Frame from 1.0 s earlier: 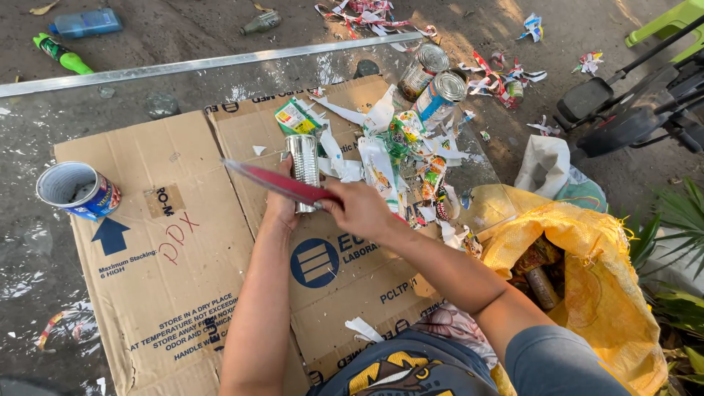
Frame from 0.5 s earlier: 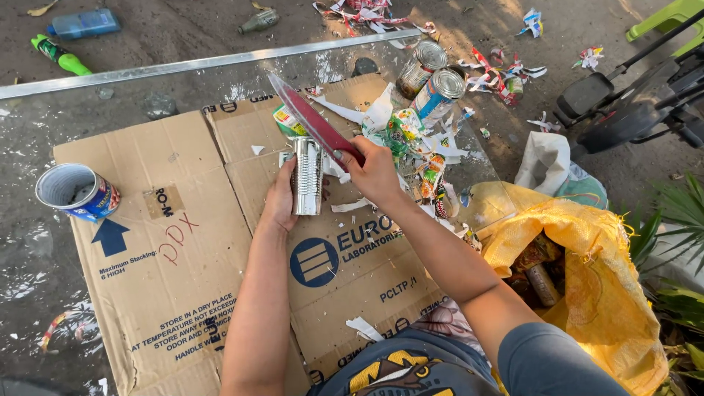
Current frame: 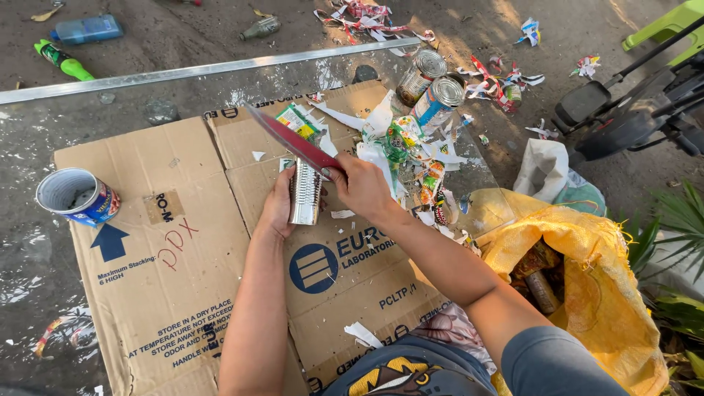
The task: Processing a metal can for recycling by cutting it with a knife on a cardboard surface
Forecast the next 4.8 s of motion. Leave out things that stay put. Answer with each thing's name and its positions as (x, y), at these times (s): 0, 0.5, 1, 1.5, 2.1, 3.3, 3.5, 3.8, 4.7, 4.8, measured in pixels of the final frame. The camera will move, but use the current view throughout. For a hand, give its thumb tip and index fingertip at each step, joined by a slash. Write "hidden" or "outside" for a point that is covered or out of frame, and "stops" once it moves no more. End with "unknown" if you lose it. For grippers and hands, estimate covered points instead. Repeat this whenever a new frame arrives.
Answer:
bare silver ribbed tin can: (306, 191) (306, 190) (298, 177) (299, 179) (300, 190) (301, 186) (298, 181) (297, 176) (316, 200) (317, 200)
red kitchen knife: (303, 147) (304, 145) (337, 160) (329, 145) (299, 163) (304, 161) (329, 143) (324, 155) (320, 146) (320, 145)
left hand: (292, 163)/(308, 175) (294, 163)/(308, 175) (283, 158)/(302, 165) (280, 162)/(303, 169) (286, 163)/(306, 175) (284, 163)/(302, 175) (282, 161)/(302, 169) (279, 162)/(299, 162) (303, 171)/(323, 187) (300, 173)/(323, 187)
right hand: (330, 165)/(338, 166) (329, 169)/(336, 168) (348, 181)/(347, 184) (338, 168)/(337, 148) (321, 179)/(314, 153) (321, 184)/(319, 161) (343, 174)/(341, 150) (325, 177)/(323, 154) (313, 168)/(318, 156) (306, 170)/(315, 158)

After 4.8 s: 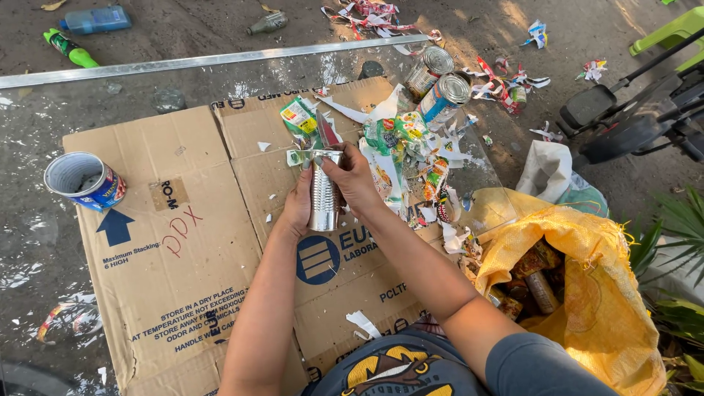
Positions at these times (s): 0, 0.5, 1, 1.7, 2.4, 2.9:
bare silver ribbed tin can: (324, 191) (324, 188) (327, 188) (323, 184) (324, 184) (317, 179)
left hand: (309, 164)/(331, 179) (308, 160)/(326, 179) (310, 159)/(327, 182) (305, 158)/(320, 177) (300, 159)/(318, 178) (296, 162)/(317, 171)
right hand: (315, 161)/(324, 150) (329, 161)/(327, 145) (340, 153)/(329, 139) (321, 192)/(332, 134) (319, 187)/(329, 141) (320, 200)/(329, 139)

